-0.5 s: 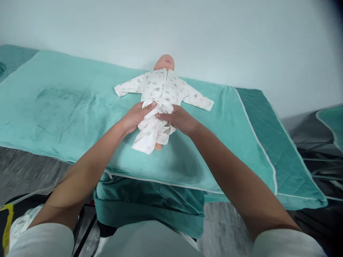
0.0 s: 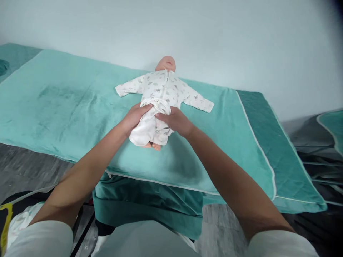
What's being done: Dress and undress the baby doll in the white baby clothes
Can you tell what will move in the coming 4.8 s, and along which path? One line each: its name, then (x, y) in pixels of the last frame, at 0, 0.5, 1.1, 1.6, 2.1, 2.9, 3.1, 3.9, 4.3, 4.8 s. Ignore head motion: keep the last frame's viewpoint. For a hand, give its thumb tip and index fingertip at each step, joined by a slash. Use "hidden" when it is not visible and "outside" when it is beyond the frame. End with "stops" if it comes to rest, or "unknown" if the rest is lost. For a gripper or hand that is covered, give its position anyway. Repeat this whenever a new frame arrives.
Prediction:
white patterned baby pants: (151, 125) (151, 142) (149, 145) (148, 132) (148, 126) (150, 126) (148, 125) (153, 127) (153, 127) (154, 130)
left hand: (157, 105)/(157, 105) (149, 137)/(150, 132) (139, 141)/(138, 140) (141, 114)/(138, 117) (142, 107)/(137, 109) (137, 122)/(136, 123) (133, 118)/(132, 118) (148, 97)/(148, 97) (131, 103)/(131, 103) (153, 116)/(143, 119)
right hand: (154, 116)/(152, 115) (151, 129)/(156, 133) (151, 130)/(150, 133) (150, 127)/(151, 127) (154, 115)/(152, 115) (154, 118)/(152, 116) (152, 120)/(153, 121) (176, 102)/(178, 105) (187, 121)/(189, 121) (169, 118)/(172, 120)

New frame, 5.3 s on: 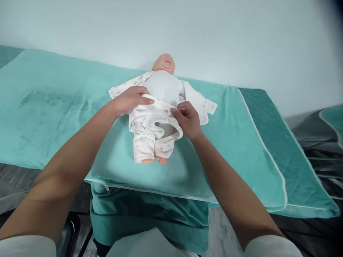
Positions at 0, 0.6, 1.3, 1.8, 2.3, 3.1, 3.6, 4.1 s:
white patterned baby pants: (153, 128) (157, 123) (158, 124) (159, 124) (158, 123) (155, 121) stops
left hand: (154, 104)/(144, 103) (149, 88)/(143, 92) (148, 92)/(149, 98) (139, 99)/(141, 98) (142, 92)/(142, 94) (151, 81)/(147, 84) (154, 83)/(148, 82) (149, 76)/(144, 79)
right hand: (171, 109)/(177, 114) (175, 96)/(180, 96) (177, 112)/(178, 106) (173, 101)/(179, 96) (176, 99)/(176, 93) (169, 87)/(171, 92) (173, 92)/(175, 95) (172, 79)/(175, 83)

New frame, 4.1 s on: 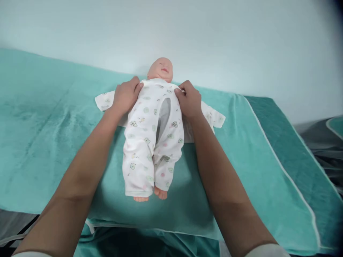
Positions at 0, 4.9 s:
baby doll: (156, 114) (162, 111)
white patterned baby pants: (153, 136) (160, 135)
left hand: (145, 85)/(139, 87) (144, 103)/(146, 101)
right hand: (173, 89)/(176, 93) (177, 105)/(173, 103)

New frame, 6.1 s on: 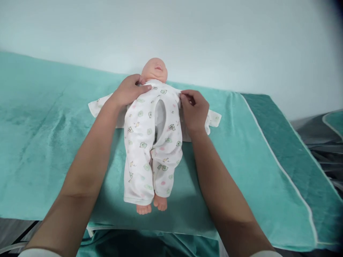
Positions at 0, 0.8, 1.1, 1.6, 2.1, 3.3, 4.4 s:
white patterned baby pants: (152, 139) (152, 136) (152, 136) (154, 144) (153, 145) (159, 151) (150, 135)
left hand: (149, 89)/(142, 88) (133, 100)/(138, 96) (126, 189)/(136, 183) (131, 197)/(132, 198) (132, 212)/(133, 216) (162, 224)/(168, 232) (144, 130)/(143, 119)
right hand: (179, 97)/(176, 96) (176, 112)/(177, 104) (171, 195)/(173, 185) (190, 217)/(189, 220) (148, 208)/(147, 214) (183, 216)/(185, 219) (162, 130)/(158, 126)

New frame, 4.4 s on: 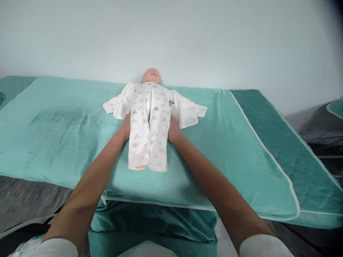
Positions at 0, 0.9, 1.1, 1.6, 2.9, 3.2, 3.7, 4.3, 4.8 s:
white patterned baby pants: (150, 126) (152, 146) stops
white patterned baby shirt: (153, 104) (153, 104) (153, 108) (153, 108) (151, 111) (152, 110) (154, 112) stops
left hand: (144, 121)/(143, 114) (136, 131)/(134, 134) (123, 119)/(125, 119) (122, 117)/(117, 116) (148, 118)/(142, 129) (143, 116)/(137, 130) (151, 88)/(152, 90) (149, 84)/(149, 85) (152, 85)/(150, 87)
right hand: (159, 122)/(156, 119) (168, 136)/(166, 139) (188, 123)/(185, 122) (190, 106)/(193, 107) (146, 91)/(150, 89) (154, 86)/(154, 87) (154, 93)/(159, 92) (154, 95)/(159, 94) (158, 81)/(157, 85)

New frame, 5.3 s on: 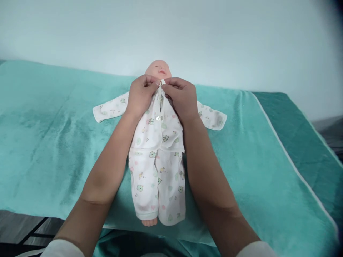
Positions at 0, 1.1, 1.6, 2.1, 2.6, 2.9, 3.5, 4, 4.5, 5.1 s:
left hand: (159, 81)/(157, 85) (157, 104)/(159, 103) (158, 104)/(156, 103) (161, 99)/(159, 103) (160, 101)/(157, 105) (160, 110)/(160, 111) (165, 118)/(164, 120) (163, 118)/(162, 117) (167, 121)/(162, 119) (155, 99)/(158, 98)
right hand: (164, 85)/(162, 86) (162, 108)/(165, 111) (166, 103)/(167, 103) (165, 102)/(165, 99) (159, 115)/(159, 98) (172, 125)/(170, 123) (167, 112)/(172, 123) (166, 115)/(168, 124) (160, 127)/(165, 120) (170, 108)/(171, 103)

